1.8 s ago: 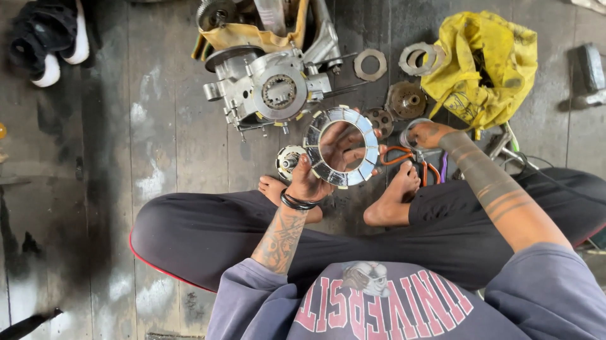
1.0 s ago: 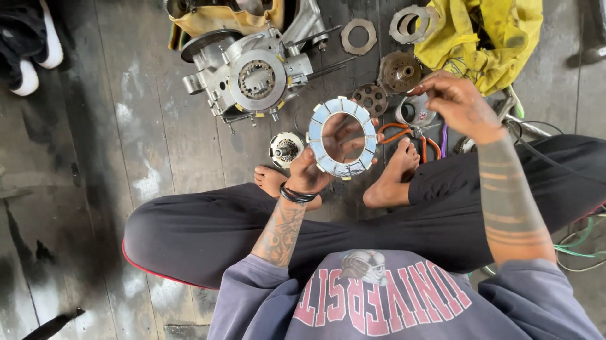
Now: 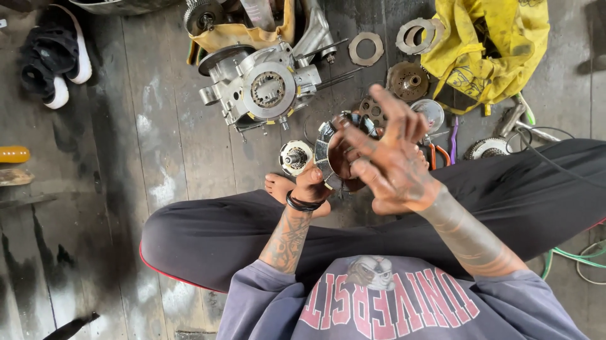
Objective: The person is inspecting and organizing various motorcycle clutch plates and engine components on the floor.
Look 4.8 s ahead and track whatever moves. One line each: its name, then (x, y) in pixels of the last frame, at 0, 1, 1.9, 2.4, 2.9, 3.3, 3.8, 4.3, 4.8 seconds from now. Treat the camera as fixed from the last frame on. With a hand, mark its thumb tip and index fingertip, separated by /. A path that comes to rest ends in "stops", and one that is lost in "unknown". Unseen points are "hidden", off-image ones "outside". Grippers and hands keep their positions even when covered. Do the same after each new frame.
segmented clutch friction plate ring: (347, 151) (333, 135) (330, 142) (322, 143) (324, 148) (333, 156) (321, 148) (337, 156) (337, 158)
left hand: (320, 175)/(346, 134) (311, 163)/(326, 113) (320, 177)/(330, 117) (296, 172)/(321, 119) (298, 171)/(327, 109) (321, 161)/(344, 112) (278, 169)/(326, 119) (306, 186)/(345, 132) (307, 181)/(347, 134)
right hand: (359, 156)/(335, 120) (355, 190)/(328, 156) (386, 190)/(359, 158) (384, 187)/(357, 146) (370, 231)/(348, 189) (375, 227)/(349, 189) (378, 223)/(350, 178) (377, 185)/(360, 127) (372, 181)/(353, 118)

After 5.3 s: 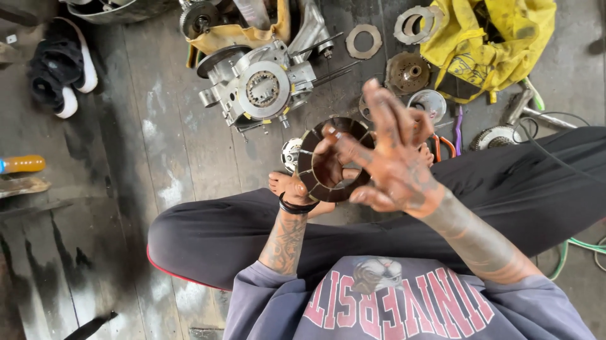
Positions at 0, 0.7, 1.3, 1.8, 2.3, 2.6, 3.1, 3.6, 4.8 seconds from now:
segmented clutch friction plate ring: (336, 159) (337, 148) (325, 139) (337, 143) (339, 150) (311, 132) (344, 139) (377, 148) (314, 136)
left hand: (306, 190)/(338, 137) (307, 168)/(326, 116) (310, 178)/(324, 114) (320, 179)/(335, 125) (319, 186)/(339, 122) (344, 171)/(306, 100) (352, 166)/(337, 113) (355, 200)/(295, 120) (267, 141)/(322, 112)
right hand: (354, 191)/(328, 127) (344, 207)/(310, 145) (377, 189)/(350, 142) (354, 211)/(323, 156) (358, 179)/(329, 122) (393, 181)/(372, 128) (384, 148)/(394, 107) (414, 135)/(422, 100) (411, 117)/(414, 117)

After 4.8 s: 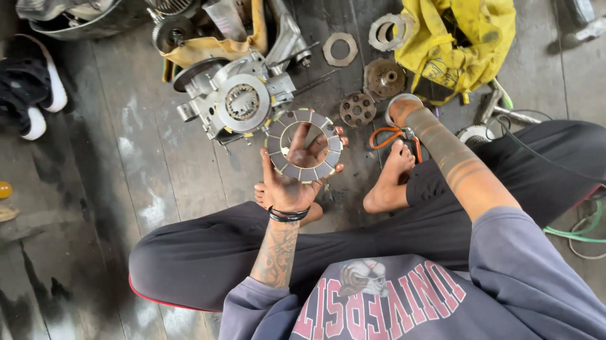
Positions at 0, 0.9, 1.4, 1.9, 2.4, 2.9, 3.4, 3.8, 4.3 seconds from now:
segmented clutch friction plate ring: (304, 145) (303, 137) (325, 136) (321, 137) (313, 141) (318, 142) (327, 148) (328, 145) (328, 157)
left hand: (258, 154)/(310, 121) (260, 143)/(309, 115) (290, 141)/(326, 112) (290, 150)/(316, 115) (275, 159)/(311, 118) (278, 159)/(322, 123) (286, 159)/(332, 125) (286, 160)/(334, 127) (285, 167)/(335, 132)
right hand: (396, 118)/(399, 118) (400, 116)/(400, 118) (419, 108)/(406, 110) (379, 150)/(365, 133) (369, 167)/(341, 141) (372, 172)/(347, 137) (375, 168)/(354, 126) (378, 188)/(362, 138) (373, 195)/(354, 140)

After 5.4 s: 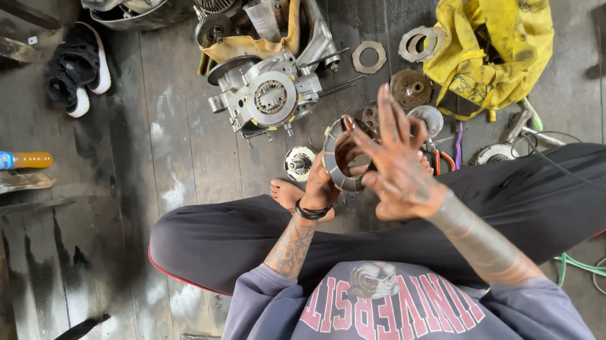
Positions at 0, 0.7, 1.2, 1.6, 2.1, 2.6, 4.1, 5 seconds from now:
segmented clutch friction plate ring: (350, 154) (358, 156) (349, 153) (353, 158) (340, 155) (346, 160) (324, 143) (320, 144)
left hand: (328, 172)/(351, 132) (349, 184)/(354, 137) (331, 181)/(345, 138) (322, 176)/(347, 135) (308, 169)/(344, 133) (311, 171)/(348, 137) (309, 170)/(318, 122) (309, 175)/(314, 122)
right hand: (367, 175)/(345, 123) (345, 187)/(351, 150) (356, 211)/(326, 150) (363, 191)/(335, 139) (381, 184)/(365, 129) (375, 179)/(359, 128) (357, 221)/(318, 172) (382, 209)/(340, 166)

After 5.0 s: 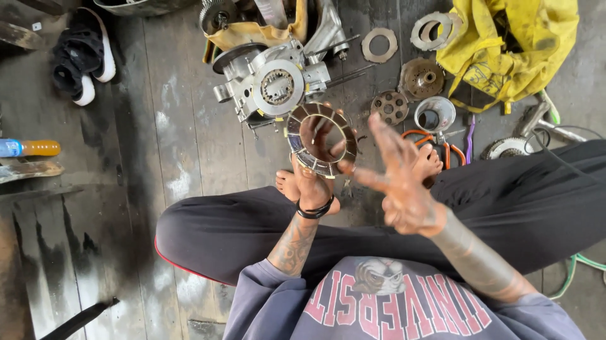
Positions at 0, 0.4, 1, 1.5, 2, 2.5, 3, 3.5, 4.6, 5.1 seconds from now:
segmented clutch friction plate ring: (322, 139) (336, 142) (325, 137) (337, 146) (322, 137) (347, 149) (327, 142) (315, 132) (362, 151) (340, 140)
left hand: (310, 171)/(316, 115) (320, 168)/(334, 118) (305, 163)/(317, 114) (313, 168)/(337, 122) (299, 158)/(321, 114) (326, 170)/(342, 128) (301, 163)/(327, 119) (288, 158)/(314, 111) (381, 191)/(335, 118) (365, 173)/(314, 109)
right hand: (385, 207)/(343, 162) (363, 206)/(326, 156) (380, 210)/(341, 166) (381, 168)/(357, 116) (366, 219)/(332, 168) (359, 181)/(327, 124) (379, 177)/(353, 122) (369, 215)/(342, 161) (419, 147)/(360, 118) (450, 180)/(375, 164)

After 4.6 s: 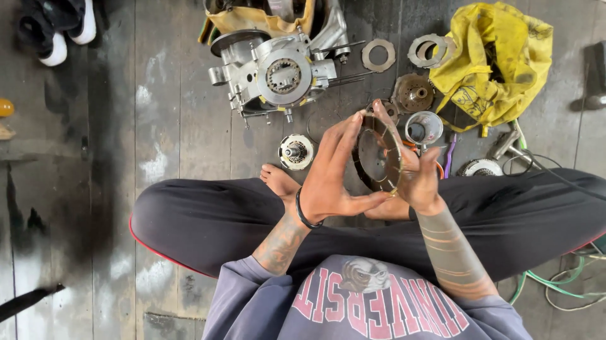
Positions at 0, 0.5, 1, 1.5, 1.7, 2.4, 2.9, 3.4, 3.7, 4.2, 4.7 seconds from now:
segmented clutch friction plate ring: (378, 154) (358, 139) (268, 157) (288, 137) stops
left hand: (392, 196)/(359, 116) (377, 176)/(338, 103) (284, 180)/(258, 127) (298, 148)/(286, 117) (298, 148)/(287, 119) (301, 151)/(287, 121) (303, 146)/(283, 124) (301, 147)/(283, 123) (299, 156)/(285, 120) (287, 154)/(291, 119) (284, 153)/(299, 120)
right hand: (435, 157)/(377, 121) (462, 194)/(386, 168) (417, 156)/(404, 136) (367, 166)/(359, 143) (366, 164)/(361, 142) (366, 162)/(365, 140) (369, 164)/(368, 141) (375, 164)/(371, 140) (375, 162)/(373, 138) stops

